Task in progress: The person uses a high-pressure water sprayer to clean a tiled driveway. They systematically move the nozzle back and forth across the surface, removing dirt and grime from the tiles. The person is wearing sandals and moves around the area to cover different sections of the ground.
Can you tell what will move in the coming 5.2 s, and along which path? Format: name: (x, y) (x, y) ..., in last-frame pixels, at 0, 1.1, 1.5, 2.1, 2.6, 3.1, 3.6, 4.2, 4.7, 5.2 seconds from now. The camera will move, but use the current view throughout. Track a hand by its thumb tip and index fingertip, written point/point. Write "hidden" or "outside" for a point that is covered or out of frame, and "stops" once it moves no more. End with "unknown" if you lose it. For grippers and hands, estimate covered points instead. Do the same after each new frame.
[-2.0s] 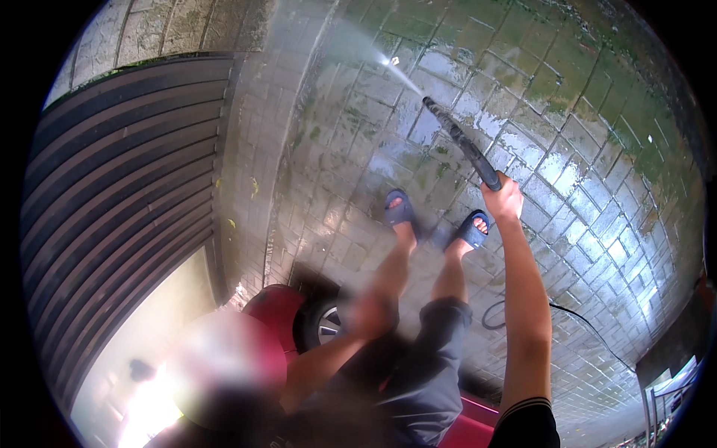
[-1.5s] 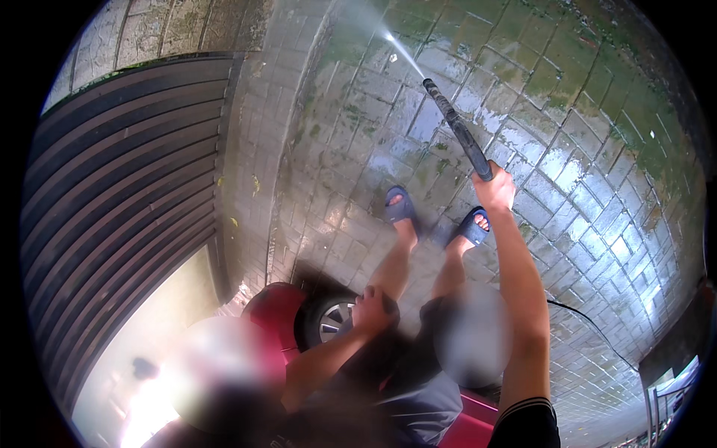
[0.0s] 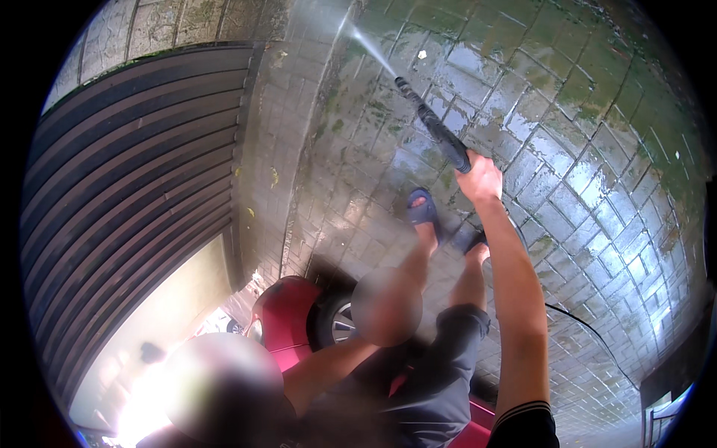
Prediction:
black pressure washer spray gun: (439, 131) (420, 162) (413, 197) (394, 208) (403, 203) (419, 186) (420, 172) (427, 162) (424, 156) (440, 156)
left hand: (420, 314)/(404, 292) (424, 314)/(408, 293) (425, 316)/(408, 294) (425, 315)/(408, 293) (425, 316)/(410, 295) (427, 317)/(413, 294) (429, 317)/(415, 293) (432, 316)/(418, 292) stops
right hand: (463, 167)/(467, 159) (441, 198)/(448, 184) (437, 220)/(439, 210) (421, 226)/(421, 223) (430, 226)/(430, 220) (443, 215)/(443, 206) (444, 200)/(444, 193) (449, 194)/(451, 185) (447, 190)/(448, 183) (459, 192)/(461, 186)

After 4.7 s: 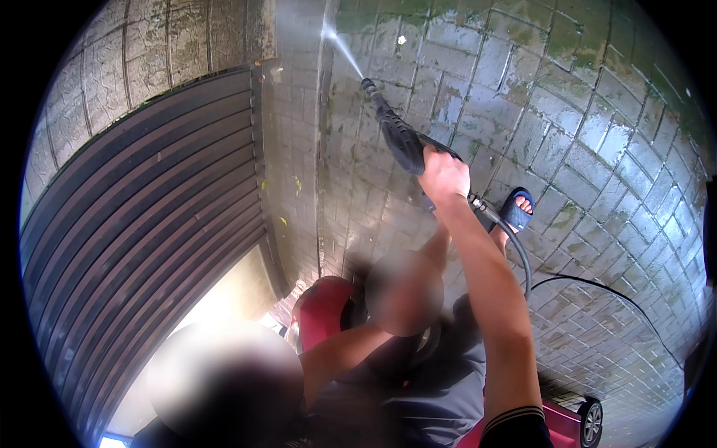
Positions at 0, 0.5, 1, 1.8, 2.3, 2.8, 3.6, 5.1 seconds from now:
black pressure washer spray gun: (402, 138) (418, 134) (410, 142) (423, 140) (417, 143) (408, 141) (475, 157) (480, 163)
right hand: (432, 167)/(433, 160) (446, 167)/(448, 160) (440, 172)/(441, 164) (444, 177)/(448, 168) (441, 179)/(444, 170) (435, 180)/(438, 170) (481, 205)/(489, 195) (490, 210)/(497, 200)

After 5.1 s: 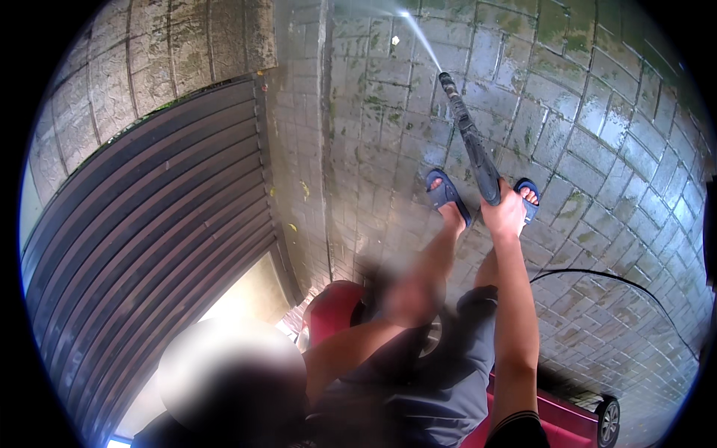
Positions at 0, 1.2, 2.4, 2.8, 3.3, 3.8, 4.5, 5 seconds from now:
black pressure washer spray gun: (476, 149) (500, 139) (511, 160) (507, 152) (515, 139) (499, 143) (494, 119) (471, 114)
right hand: (490, 196)/(497, 186) (510, 188)/(520, 185) (519, 211)/(527, 204) (519, 206)/(526, 199) (523, 193)/(529, 190) (517, 191)/(523, 188) (513, 165)/(520, 159) (495, 160)/(499, 149)

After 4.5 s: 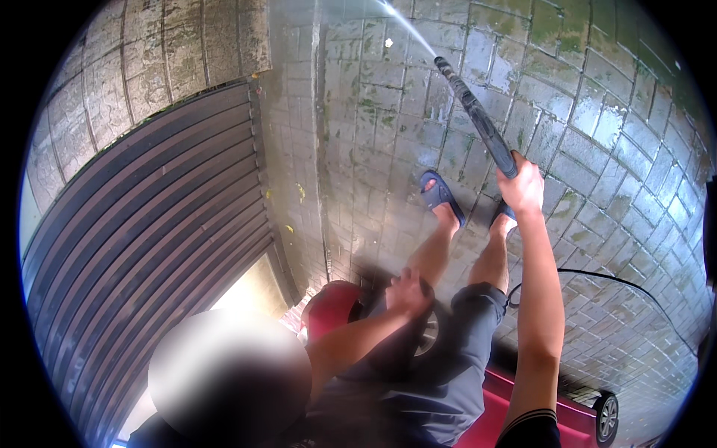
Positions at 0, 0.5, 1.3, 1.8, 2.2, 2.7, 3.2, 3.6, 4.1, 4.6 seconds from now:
black pressure washer spray gun: (485, 124) (462, 120) (463, 104) (446, 101) (437, 109) (441, 101) (432, 126) (407, 152) (366, 224) (407, 319)
right hand: (503, 170)/(510, 163) (485, 165)/(489, 155) (482, 149)/(486, 141) (473, 144)/(477, 136) (464, 147)/(468, 137) (466, 142)/(471, 133) (464, 178)/(471, 164) (444, 219)/(456, 199) (406, 310)/(416, 278) (430, 394)/(450, 381)

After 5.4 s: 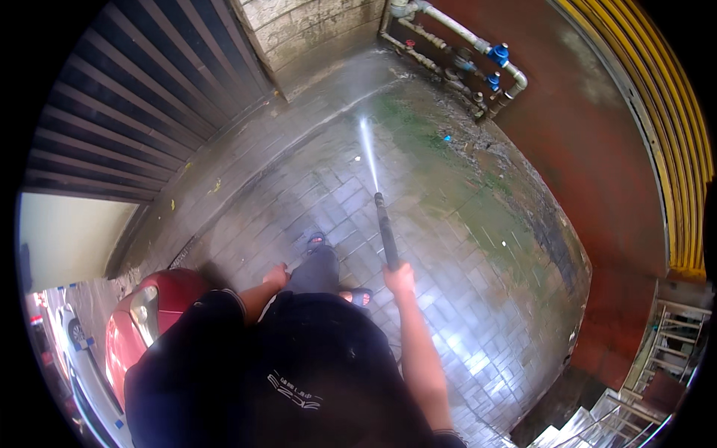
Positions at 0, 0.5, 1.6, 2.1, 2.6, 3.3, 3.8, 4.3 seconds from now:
black pressure washer spray gun: (388, 236) (374, 169) (380, 206) (396, 312) (407, 353) (456, 346) (470, 353) (485, 354)
left hand: (288, 276)/(284, 267) (298, 238)/(295, 232) unknown
right hand: (384, 266)/(391, 266) (379, 193)/(385, 192) (380, 238)/(387, 234) (385, 339)/(389, 341) (389, 372)/(393, 376) (446, 366)/(446, 368) (461, 375)/(460, 378) (474, 376)/(476, 380)

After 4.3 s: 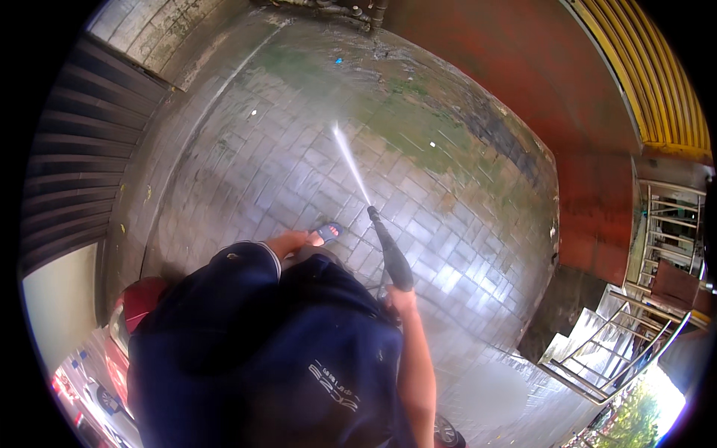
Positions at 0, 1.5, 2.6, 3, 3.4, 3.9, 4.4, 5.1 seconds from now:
black pressure washer spray gun: (393, 258) (417, 335) (457, 334) (486, 341) (500, 355) (521, 357) (555, 333) (584, 292)
left hand: (310, 249)/(304, 239) (300, 289)/(297, 283) (377, 258)/(369, 256) (439, 267)/(436, 258) (467, 275)/(463, 267) (502, 281)/(494, 276) (521, 275)/(513, 274) (527, 294)/(520, 293)
right hand: (388, 288)/(391, 293) (402, 352)/(403, 356) (446, 352)/(444, 354) (475, 357)/(472, 360) (487, 368)/(485, 373) (511, 369)/(510, 373) (548, 347)/(547, 349) (583, 304)/(583, 306)

